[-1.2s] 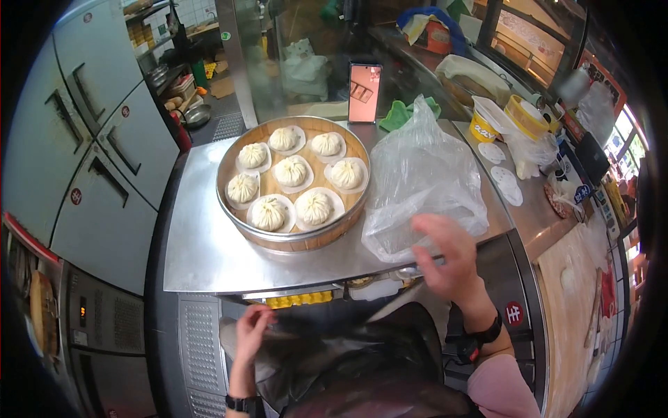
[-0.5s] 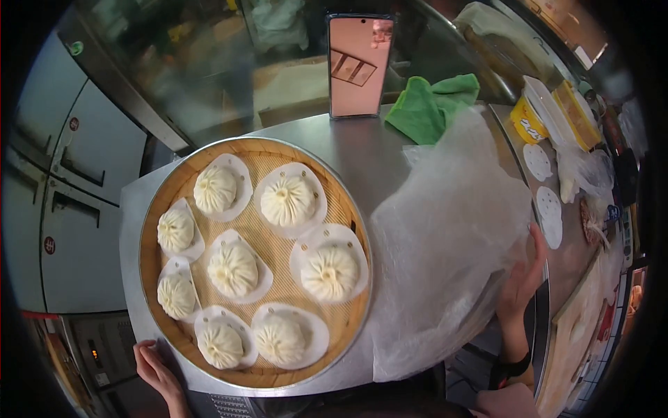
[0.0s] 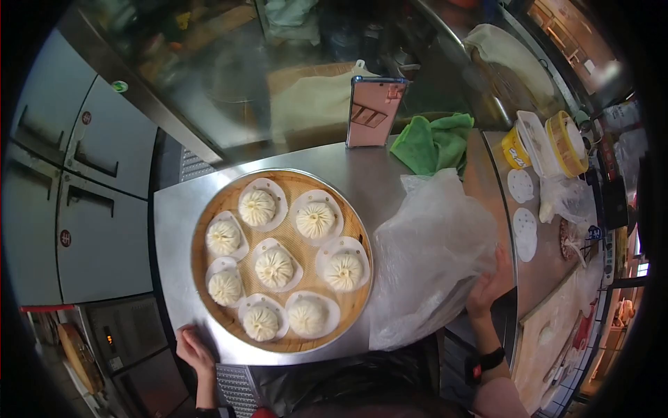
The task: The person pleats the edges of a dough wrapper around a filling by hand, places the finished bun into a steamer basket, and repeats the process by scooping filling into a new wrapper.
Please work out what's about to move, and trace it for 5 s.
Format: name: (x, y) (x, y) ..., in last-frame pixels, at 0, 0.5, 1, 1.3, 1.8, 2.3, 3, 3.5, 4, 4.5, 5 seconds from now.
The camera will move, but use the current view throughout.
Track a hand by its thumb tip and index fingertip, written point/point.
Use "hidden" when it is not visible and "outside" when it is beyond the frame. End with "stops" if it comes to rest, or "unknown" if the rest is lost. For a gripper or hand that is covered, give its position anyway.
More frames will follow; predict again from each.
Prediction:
left hand: (184, 330)/(193, 329) (185, 331)/(188, 326) (201, 323)/(186, 304) (202, 323)/(187, 303) (204, 325)/(187, 303) (201, 323)/(186, 303) (200, 325)/(186, 305) (195, 333)/(181, 314) (160, 357)/(161, 345) (187, 350)/(186, 337) (191, 350)/(190, 339)
right hand: (487, 271)/(500, 249) (489, 305)/(500, 278) (465, 279)/(472, 255) (460, 278)/(471, 255) (454, 275)/(467, 254) (463, 276)/(467, 252) (466, 281)/(470, 257) (469, 313)/(481, 286) (285, 232)/(279, 207) (243, 230)/(228, 206) (243, 225)/(232, 200)

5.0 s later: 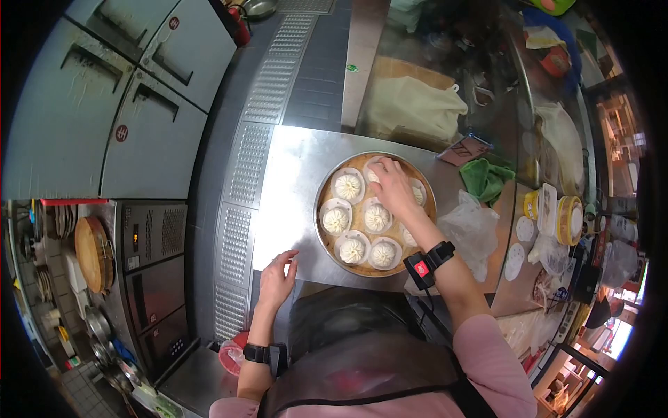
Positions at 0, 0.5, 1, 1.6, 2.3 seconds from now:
left hand: (296, 262)/(295, 253) (289, 271)/(289, 261) (286, 283)/(285, 272) (282, 286)/(280, 276) (306, 289)/(303, 277)
right hand: (373, 186)/(372, 167) (421, 201)/(422, 190) (333, 234)/(323, 218) (429, 192)/(433, 179) (425, 206)/(423, 200)

